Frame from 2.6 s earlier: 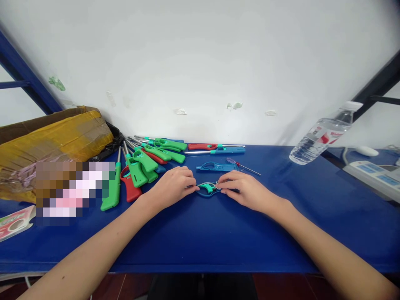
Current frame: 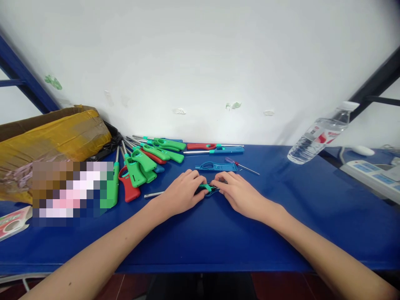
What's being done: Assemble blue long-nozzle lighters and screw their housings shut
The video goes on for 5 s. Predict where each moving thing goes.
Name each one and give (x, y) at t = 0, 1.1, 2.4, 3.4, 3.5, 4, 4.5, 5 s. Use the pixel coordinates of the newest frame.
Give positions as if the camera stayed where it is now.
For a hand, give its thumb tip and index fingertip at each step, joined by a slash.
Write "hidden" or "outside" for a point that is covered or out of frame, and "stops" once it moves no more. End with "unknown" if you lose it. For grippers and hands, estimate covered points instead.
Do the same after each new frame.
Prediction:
left hand: (207, 191)/(206, 188) (201, 195)/(205, 184) (206, 195)/(215, 187) (207, 195)/(210, 187) stops
right hand: (225, 189)/(210, 187) (221, 189)/(214, 185) (224, 190)/(217, 190) (223, 190)/(215, 187) (222, 190)/(214, 186) (223, 187)/(215, 183) stops

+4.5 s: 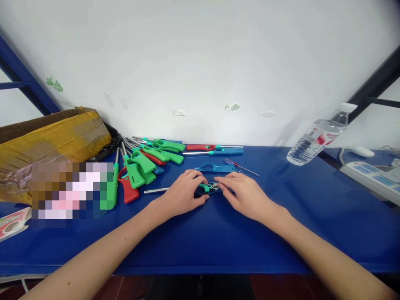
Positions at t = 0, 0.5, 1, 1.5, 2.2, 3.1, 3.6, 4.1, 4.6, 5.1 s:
blue lighter housing cover: (216, 168) (216, 168) (216, 168) (216, 168) (215, 168) (233, 157) (219, 152) (209, 182) (210, 186) (210, 186)
left hand: (206, 197)/(208, 188) (206, 197)/(208, 188) (207, 197)/(209, 188) (201, 198)/(199, 181) (195, 184)/(193, 174) (196, 174)/(193, 172) (191, 167)/(189, 166) (192, 173)/(194, 176) (194, 186)/(196, 185) (191, 188)/(194, 187)
right hand: (222, 186)/(214, 183) (224, 184)/(215, 182) (228, 173)/(222, 170) (229, 166)/(221, 162) (221, 170)/(217, 166) (236, 146)/(220, 151) (224, 158)/(217, 154) (211, 191)/(202, 180) (211, 195)/(202, 184) (211, 196)/(203, 185)

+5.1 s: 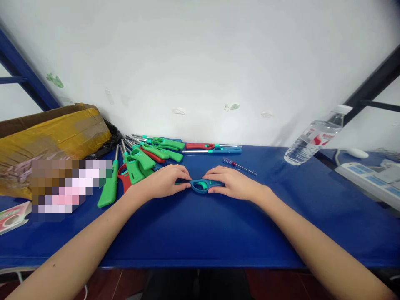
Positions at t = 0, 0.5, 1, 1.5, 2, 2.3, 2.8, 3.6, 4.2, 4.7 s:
blue long-nozzle lighter: (200, 187) (200, 188) (200, 189) (201, 188) (200, 177) (202, 180) (201, 175) stops
blue lighter housing cover: (208, 183) (208, 184) (208, 185) (210, 184) (209, 174) (209, 178) (211, 172) (213, 173) (211, 170) (210, 170)
left hand: (190, 185)/(192, 185) (190, 187)/(192, 186) (191, 188)/(192, 187) (199, 185)/(199, 186) (198, 180)/(198, 175) (201, 186)/(203, 178) (199, 180)/(199, 177) (202, 182)/(202, 172) (200, 185)/(201, 168) (203, 183)/(204, 168)
right hand: (209, 193)/(201, 182) (209, 194)/(202, 183) (208, 195)/(202, 185) (209, 195)/(204, 184) (214, 180)/(212, 175) (211, 181)/(210, 178) (216, 177)/(211, 169) (219, 179)/(217, 177) (218, 177)/(215, 172) (220, 170)/(214, 163)

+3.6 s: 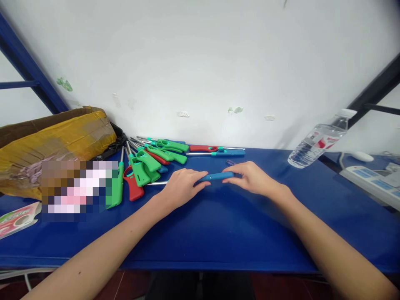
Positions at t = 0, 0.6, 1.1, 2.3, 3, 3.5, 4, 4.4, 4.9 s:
left hand: (207, 184)/(207, 175) (204, 187)/(205, 170) (207, 185)/(209, 171) (202, 185)/(202, 178) (199, 184)/(195, 181) (199, 181)/(199, 176) (200, 182)/(199, 177) (200, 180)/(194, 178) (201, 179)/(200, 164)
right hand: (224, 182)/(222, 180) (223, 180)/(219, 174) (224, 172)/(218, 166) (218, 183)/(212, 180) (217, 183)/(212, 175) (220, 181)/(215, 169) (225, 178)/(221, 169) (228, 174)/(225, 169) (231, 164)/(223, 163)

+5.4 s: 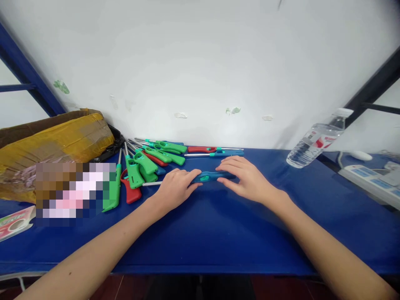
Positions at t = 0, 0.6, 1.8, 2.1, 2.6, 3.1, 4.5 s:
blue long-nozzle lighter: (204, 178) (210, 183) (205, 180) (202, 175) (204, 181) stops
left hand: (200, 185)/(198, 174) (208, 187)/(208, 182) (198, 186)/(198, 177) (197, 181)/(195, 175) (195, 186)/(202, 175) (194, 186)/(199, 174) (201, 188)/(202, 177)
right hand: (220, 180)/(216, 172) (213, 186)/(212, 182) (222, 172)/(215, 178) (224, 171)/(219, 171) (221, 182)/(214, 175) (224, 189)/(219, 178) (239, 169)/(237, 167)

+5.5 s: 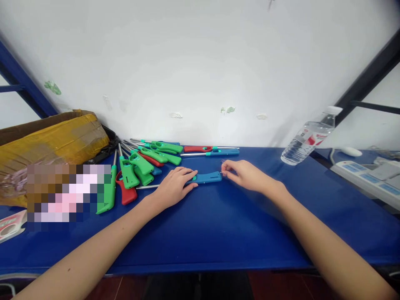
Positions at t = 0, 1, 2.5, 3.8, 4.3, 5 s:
small screwdriver: hidden hidden hidden (232, 165) (238, 156) (232, 156)
right hand: (226, 173)/(225, 175) (219, 173)/(218, 177) (220, 173)/(217, 175) (230, 163)/(226, 159) (230, 155)/(232, 155) (234, 140)/(226, 139)

